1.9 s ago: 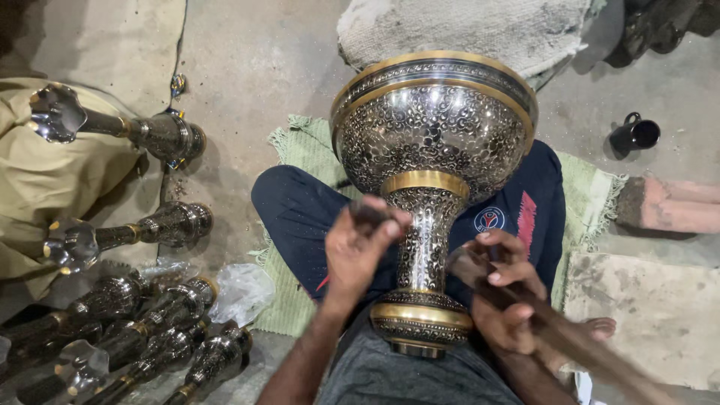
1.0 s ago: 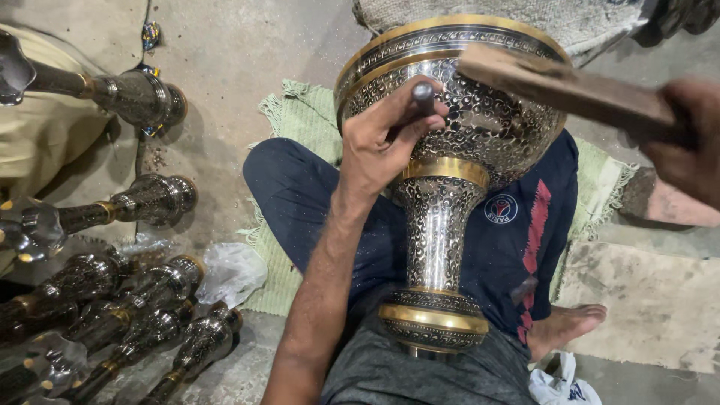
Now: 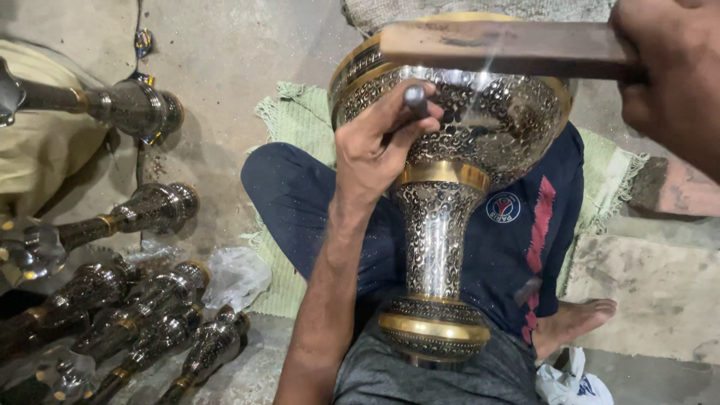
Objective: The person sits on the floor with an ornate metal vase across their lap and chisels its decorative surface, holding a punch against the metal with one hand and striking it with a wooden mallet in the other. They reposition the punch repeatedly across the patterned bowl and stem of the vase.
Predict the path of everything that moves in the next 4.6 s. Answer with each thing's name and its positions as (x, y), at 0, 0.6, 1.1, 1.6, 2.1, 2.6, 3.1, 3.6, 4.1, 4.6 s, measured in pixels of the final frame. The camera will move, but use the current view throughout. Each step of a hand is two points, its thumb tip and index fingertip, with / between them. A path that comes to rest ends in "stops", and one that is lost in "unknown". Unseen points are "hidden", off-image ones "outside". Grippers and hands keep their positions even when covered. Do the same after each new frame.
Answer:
dark metal punch: (412, 107) (307, 127) (234, 131) (204, 124) (177, 117) (147, 114) (138, 124) (148, 137) (156, 142) (167, 134)
flat wooden mallet stick: (518, 49) (305, 84) (211, 101) (173, 114) (253, 87) (120, 63) (89, 86) (111, 120) (131, 106) (215, 132)
left hand: (422, 119)/(421, 87) (326, 139)/(320, 123) (248, 135)/(243, 122) (207, 140)/(205, 128) (189, 127)/(174, 105) (158, 126)/(145, 109) (147, 137)/(136, 120) (151, 142)/(145, 129) (161, 152)/(154, 137) (172, 145)/(162, 125)
right hand: (638, 84)/(629, 56) (422, 105)/(403, 86) (305, 115)/(281, 98) (246, 116)/(223, 95) (298, 93)/(285, 83) (192, 95)/(173, 70) (153, 112)/(142, 98) (167, 115)/(155, 109) (181, 138)/(172, 119) (243, 151)/(238, 136)

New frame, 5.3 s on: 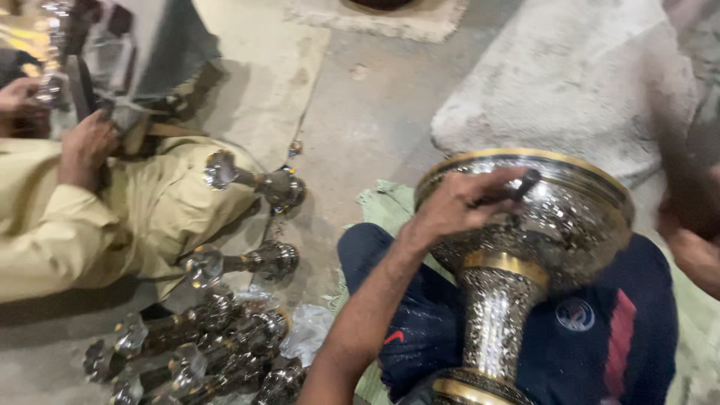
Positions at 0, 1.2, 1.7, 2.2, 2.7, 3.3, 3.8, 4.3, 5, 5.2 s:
dark metal punch: (520, 188) (424, 271) (409, 267) (421, 261) (342, 246) (279, 204) (248, 190) (227, 176) (206, 161) (201, 162)
flat wooden mallet stick: (677, 141) (453, 262) (434, 266) (487, 282) (397, 266) (330, 217) (305, 207) (303, 194) (303, 205) (288, 195)
left hand: (500, 208)/(522, 175) (413, 279)/(426, 262) (404, 275)/(411, 260) (415, 270)/(429, 255) (335, 254)/(348, 235) (271, 213)/(281, 200) (243, 200)/(253, 180) (222, 190)/(229, 166) (206, 169)/(199, 149) (196, 164)/(189, 145)
right hand: (630, 234)/(636, 218) (492, 292)/(492, 285) (481, 302)/(480, 288) (482, 332)/(508, 318) (410, 315)/(426, 303) (322, 264)/(342, 256) (313, 255)/(331, 248) (296, 251)/(318, 247) (293, 268)/(321, 245) (285, 246)/(309, 213)

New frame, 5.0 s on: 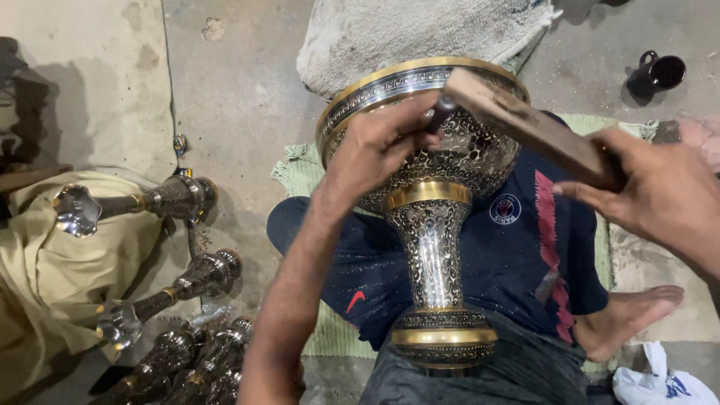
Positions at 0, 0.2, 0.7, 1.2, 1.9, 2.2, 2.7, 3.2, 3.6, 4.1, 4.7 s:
dark metal punch: (439, 116) (442, 117) (454, 73) (465, 51) (459, 43) (456, 25) (444, 33) (444, 37) (450, 22) (454, 9) outside
flat wooden mallet stick: (538, 130) (537, 121) (657, 29) (557, 36) (573, 25) (600, 4) (585, 5) (539, 40) (542, 21) outside (595, 2)
left hand: (424, 129)/(439, 101) (412, 128)/(439, 97) (438, 92)/(448, 51) (431, 77)/(460, 24) (440, 63)/(459, 28) (438, 53)/(447, 3) (432, 56)/(447, 6) (433, 49)/outside (428, 44)/outside (437, 37)/outside (425, 26)/outside
right hand: (570, 195)/(589, 160) (574, 171)/(586, 128) (620, 105)/(635, 78) (606, 85)/(633, 61) (627, 71)/(609, 38) (631, 64)/(636, 36) (591, 79)/(616, 43) (591, 98)/(612, 69) (593, 81)/(614, 55) (583, 62)/(615, 49) (619, 77)/(634, 41)

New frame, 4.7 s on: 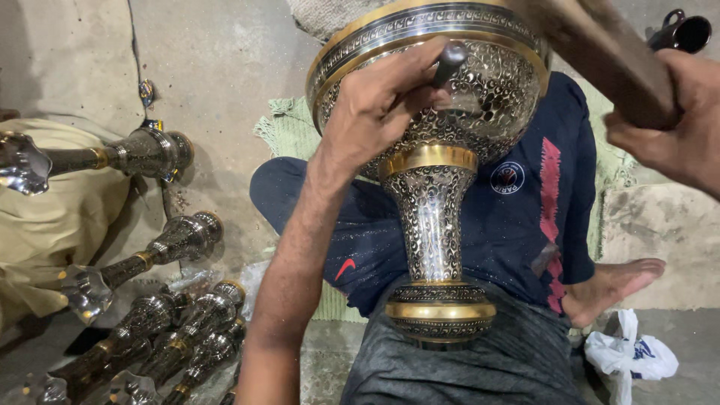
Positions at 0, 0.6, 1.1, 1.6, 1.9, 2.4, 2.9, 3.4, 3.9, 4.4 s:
dark metal punch: (446, 68) (440, 66) (403, 62) (395, 69) (396, 79) (377, 76) (408, 79) (369, 122) (333, 129) (300, 112)
flat wooden mallet stick: (602, 54) (550, 46) (634, 127) (631, 48) (457, 38) (458, 26) (551, 60) (436, 69) (417, 79) (386, 68)
left hand: (429, 86)/(447, 42) (418, 84)/(431, 41) (413, 80)/(400, 36) (404, 87)/(393, 54) (407, 84)/(399, 62) (416, 78)/(394, 53) (436, 91)/(417, 47) (388, 93)/(382, 88) (362, 106)/(349, 89) (325, 102)/(308, 81)
right hand: (616, 134)/(635, 101) (598, 109)/(622, 77) (519, 190)/(536, 183) (592, 124)/(624, 79) (589, 114)/(620, 67) (600, 111)/(633, 61) (649, 132)/(663, 82) (617, 153)/(634, 100) (594, 160)/(604, 108) (567, 116)/(550, 36)

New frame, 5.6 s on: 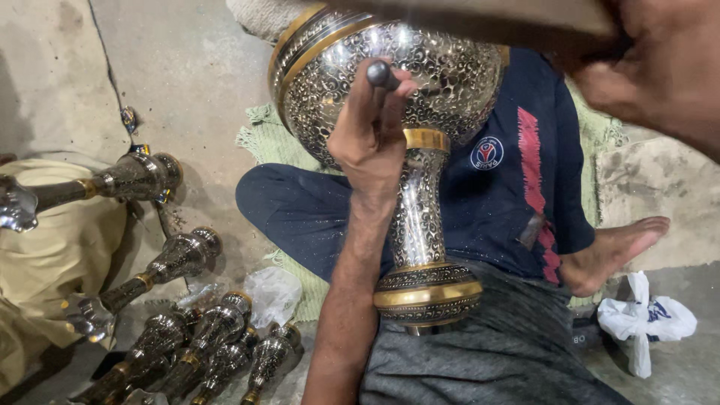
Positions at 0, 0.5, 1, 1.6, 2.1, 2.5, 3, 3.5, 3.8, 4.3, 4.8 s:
dark metal punch: (381, 81) (368, 113) (363, 100) (347, 104) (353, 84) (353, 80) (347, 82) (345, 77) (341, 80) (318, 54) (283, 65)
flat wooden mallet stick: (495, 16) (438, 59) (445, 52) (458, 41) (489, 55) (524, 64) (482, 81) (576, 58) (437, 60) (511, 28) (461, 19)
left hand: (398, 79)/(385, 60) (384, 93)/(379, 95) (376, 95)/(365, 86) (364, 108)/(350, 91) (344, 98)/(343, 65) (340, 96)/(335, 57) (335, 101)/(334, 59) (346, 103)/(333, 57) (336, 101)/(328, 56) (327, 77)/(303, 34) (286, 71)/(280, 49)
right hand: (575, 52)/(568, 25) (587, 64)/(561, 28) (579, 60)/(572, 37) (589, 63)/(568, 31) (532, 128)/(548, 83) (526, 131)/(543, 114) (504, 131)/(527, 114) (509, 120)/(531, 106) (498, 99)/(505, 71) (504, 88)/(517, 46) (526, 70)/(530, 63)

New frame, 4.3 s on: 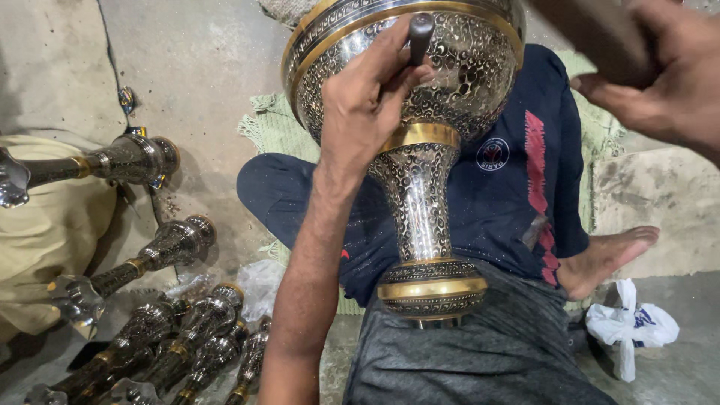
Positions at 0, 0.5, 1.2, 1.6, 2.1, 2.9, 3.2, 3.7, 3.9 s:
dark metal punch: (417, 43) (393, 50) (367, 92) (375, 99) (363, 117) (349, 103) (337, 74) (324, 46) (317, 41)
flat wooden mallet stick: (596, 32) (538, 21) (593, 75) (531, 51) (385, 63) (410, 54) (422, 15) outside outside
left hand: (420, 65)/(410, 23) (394, 55)/(394, 34) (391, 82)/(375, 53) (395, 91)/(378, 61) (383, 91)/(378, 87) (369, 63)/(371, 52) (357, 40)/(356, 40) (337, 4)/outside (326, 5)/outside
right hand: (580, 86)/(599, 48) (596, 71)/(601, 65) (522, 170)/(539, 156) (586, 146)/(594, 86) (537, 127)/(514, 45) (602, 101)/(622, 52) (612, 72)/(628, 13) (627, 15)/outside (623, 1)/outside

